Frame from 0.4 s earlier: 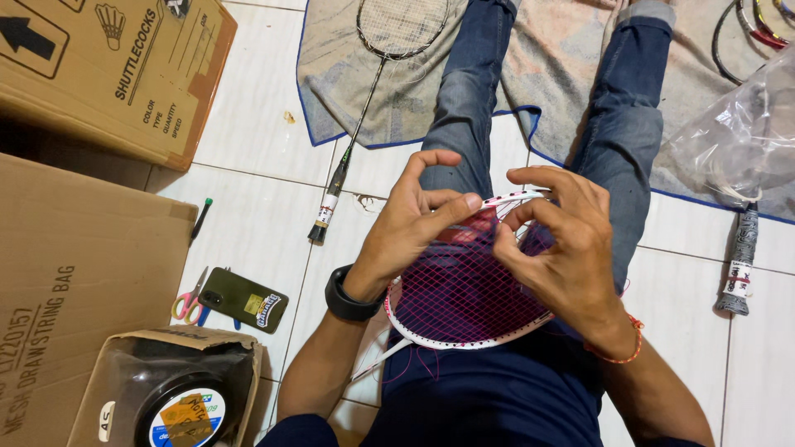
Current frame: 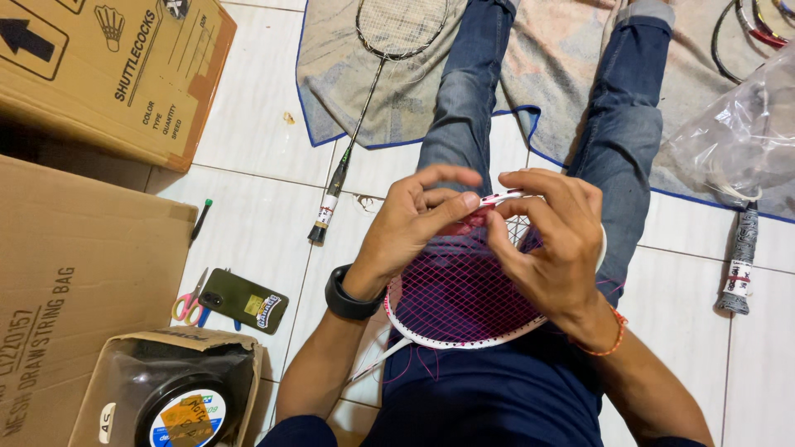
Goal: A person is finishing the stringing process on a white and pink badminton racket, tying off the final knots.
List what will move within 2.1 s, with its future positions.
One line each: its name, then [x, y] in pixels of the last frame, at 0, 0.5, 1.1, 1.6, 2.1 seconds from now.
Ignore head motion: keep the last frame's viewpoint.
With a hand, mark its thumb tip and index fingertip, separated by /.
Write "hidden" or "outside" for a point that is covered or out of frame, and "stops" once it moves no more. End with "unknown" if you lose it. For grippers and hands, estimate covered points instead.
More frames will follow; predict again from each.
white and pink badminton racket: [482, 273] [489, 289] [437, 247] [374, 250] [450, 235]
pink racket string: [492, 214] [601, 154] [545, 186] [569, 204] [599, 243]
left hand: [476, 201]/[477, 180] [462, 178]/[452, 140] [504, 198]/[506, 199] [483, 188]/[499, 209] [575, 240]/[611, 257]
right hand: [493, 208]/[500, 217] [679, 119]/[670, 141] [566, 191]/[557, 175] [604, 176]/[609, 172] [622, 241]/[623, 232]

